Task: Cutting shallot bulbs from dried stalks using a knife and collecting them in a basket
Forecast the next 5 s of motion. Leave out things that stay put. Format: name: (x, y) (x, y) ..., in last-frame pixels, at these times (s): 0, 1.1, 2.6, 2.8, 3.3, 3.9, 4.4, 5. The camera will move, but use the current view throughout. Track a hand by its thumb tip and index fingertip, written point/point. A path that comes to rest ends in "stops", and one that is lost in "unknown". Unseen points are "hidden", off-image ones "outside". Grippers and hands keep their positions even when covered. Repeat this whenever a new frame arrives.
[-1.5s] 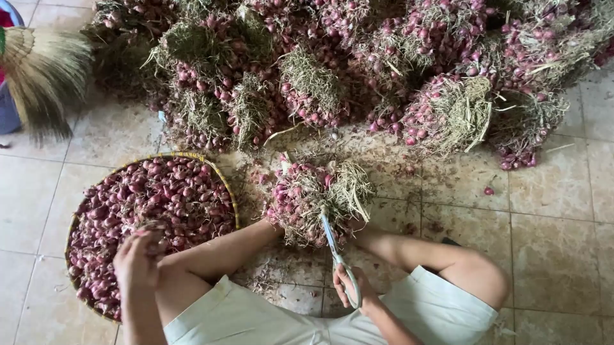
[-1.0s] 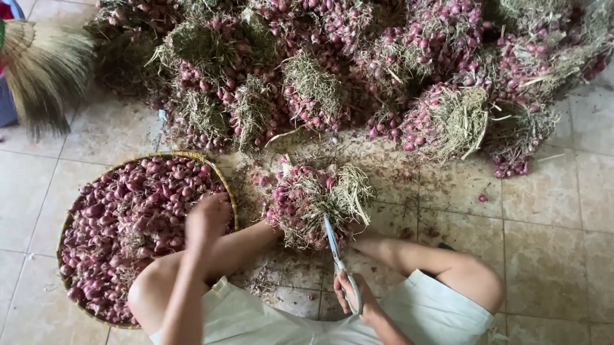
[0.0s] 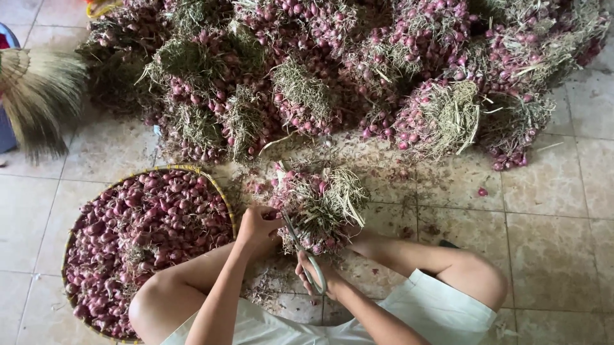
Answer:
scissors with pale green handles: (303, 251) (318, 259) (324, 253) (323, 260) (309, 269) (308, 254) (317, 270) (289, 267)
left hand: (282, 222)/(279, 222) (281, 213)/(277, 211) (278, 224)/(281, 196) (279, 222)/(282, 217) (267, 218)/(270, 222) (242, 224)/(242, 219) (269, 230)/(272, 230) (266, 247)/(265, 249)
right hand: (301, 252)/(299, 275) (316, 267)/(316, 287) (323, 260)/(320, 277) (321, 267)/(321, 287) (308, 277)/(307, 286) (307, 262)/(307, 281) (314, 277)/(317, 297) (285, 273)/(289, 286)

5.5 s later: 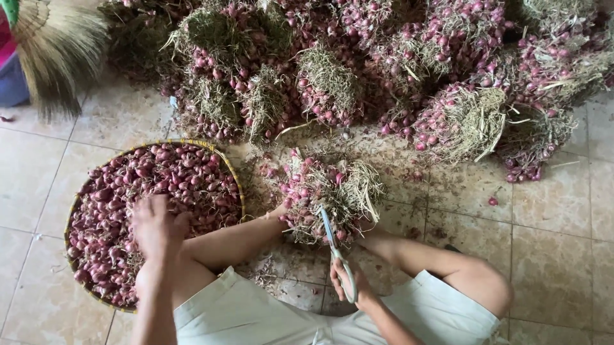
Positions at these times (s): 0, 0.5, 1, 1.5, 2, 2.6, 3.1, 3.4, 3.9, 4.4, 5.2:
scissors with pale green handles: (336, 253) (331, 271) (310, 261) (335, 267) (309, 257) (335, 263) (311, 245) (308, 238) (344, 258) (324, 249) (343, 256)
left hand: (184, 213)/(164, 199) (283, 220)/(281, 223) (284, 242)/(282, 235) (278, 206)/(290, 191) (284, 222)/(276, 222) (286, 193)/(290, 181) (280, 208)/(273, 214) (282, 217)/(274, 225) (303, 200)/(303, 201) (306, 221)/(298, 222) (291, 220)/(298, 205)
right hand: (335, 260)/(332, 274) (329, 278)/(330, 296) (308, 268)/(310, 285) (334, 273)/(333, 293) (304, 260)/(307, 284) (332, 270)/(332, 291) (309, 248)/(307, 273) (303, 243)/(307, 261) (340, 265)/(338, 286) (320, 254)/(321, 277) (345, 267)/(341, 283)

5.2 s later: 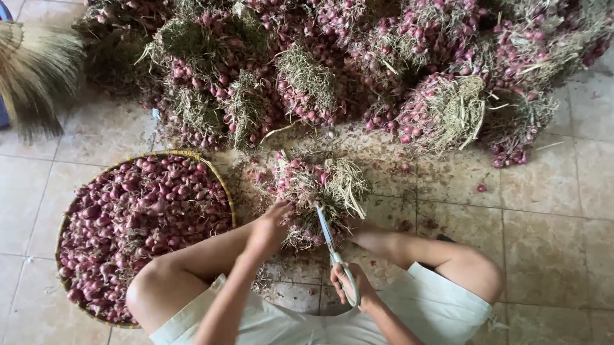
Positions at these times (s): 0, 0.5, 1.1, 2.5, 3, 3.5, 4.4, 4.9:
scissors with pale green handles: (334, 254) (331, 270) (319, 263) (320, 245) (331, 262) (317, 258) (304, 242) (325, 240)
left hand: (279, 222)/(286, 207) (290, 215)/(291, 208) (289, 204)/(289, 203) (265, 216)/(265, 212) (285, 203)/(282, 193) (275, 201)/(276, 206) (274, 202)/(277, 203) (267, 198)/(267, 191)
right hand: (336, 265)/(334, 282) (331, 279)/(333, 298) (316, 269)/(315, 291) (320, 254)/(318, 269) (331, 270)/(330, 290) (315, 266)/(319, 281) (298, 247)/(304, 267) (325, 247)/(321, 262)

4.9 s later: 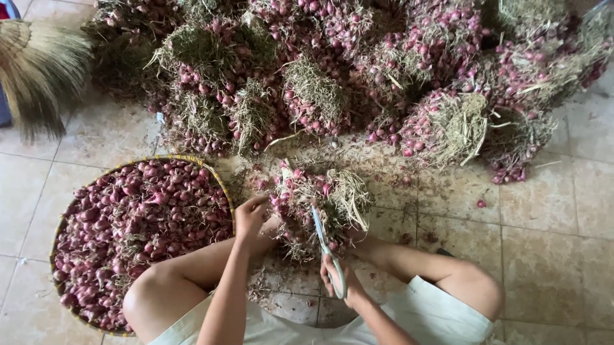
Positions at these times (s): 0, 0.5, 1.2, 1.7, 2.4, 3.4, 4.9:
scissors with pale green handles: (325, 249) (325, 261) (303, 257) (298, 244) (294, 262) (331, 265) (300, 268)
left hand: (268, 205)/(269, 198) (285, 208)/(288, 196) (282, 210)/(271, 205) (283, 217)/(283, 216) (267, 231)/(271, 227) (282, 215)/(283, 209) (277, 233)/(269, 223)
right hand: (325, 257)/(321, 272) (323, 268)/(323, 287) (302, 260)/(295, 284) (294, 246)/(293, 269) (293, 269)/(297, 287) (328, 270)/(327, 290) (297, 266)/(292, 295)

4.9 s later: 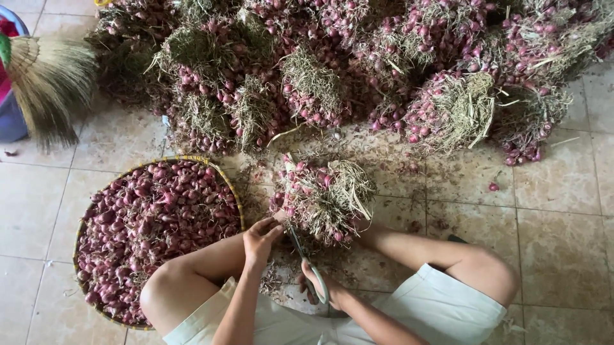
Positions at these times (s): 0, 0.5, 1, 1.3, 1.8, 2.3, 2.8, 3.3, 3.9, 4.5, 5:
scissors with pale green handles: (306, 261) (310, 250) (322, 259) (327, 266) (333, 275) (330, 278) (344, 241) (379, 243) (326, 291) (330, 251) (343, 270)
left hand: (282, 228)/(274, 218) (237, 221)/(236, 216) (151, 223)/(130, 223) (254, 210)/(259, 203) (279, 195)/(282, 188) (257, 201)/(259, 192) (311, 272)/(305, 250) (296, 267)/(304, 269) (281, 262)/(291, 268) (154, 251)/(127, 249) (295, 215)/(293, 203)
right hand: (303, 259)/(299, 288) (307, 256)/(306, 274) (320, 265)/(320, 283) (324, 271)/(326, 291) (334, 279)/(335, 297) (328, 285)/(331, 298) (311, 270)/(326, 261) (352, 262)/(358, 262) (326, 303)/(333, 316) (326, 270)/(346, 270) (338, 286)/(350, 290)

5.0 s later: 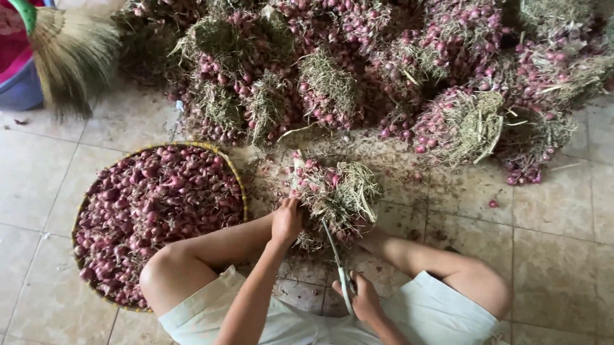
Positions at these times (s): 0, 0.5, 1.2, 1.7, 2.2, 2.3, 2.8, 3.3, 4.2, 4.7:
scissors with pale green handles: (341, 269) (317, 258) (348, 275) (326, 266) (322, 247) (330, 254) (350, 281) (320, 262) (343, 272) (337, 272)
left hand: (298, 211)/(297, 198) (292, 223)/(285, 219) (301, 172)/(300, 173) (288, 204)/(287, 200) (275, 208)/(279, 209) (274, 192)/(279, 193) (314, 180)/(311, 178) (288, 210)/(285, 210) (291, 193)/(295, 173) (299, 186)/(316, 171)
right hand: (334, 284)/(346, 289) (316, 265)/(315, 280) (346, 284)/(343, 301) (325, 273)/(322, 291) (320, 257)/(319, 269) (330, 264)/(328, 278) (351, 288)/(351, 305) (317, 269)/(316, 286) (341, 280)/(342, 298) (334, 280)/(336, 295)

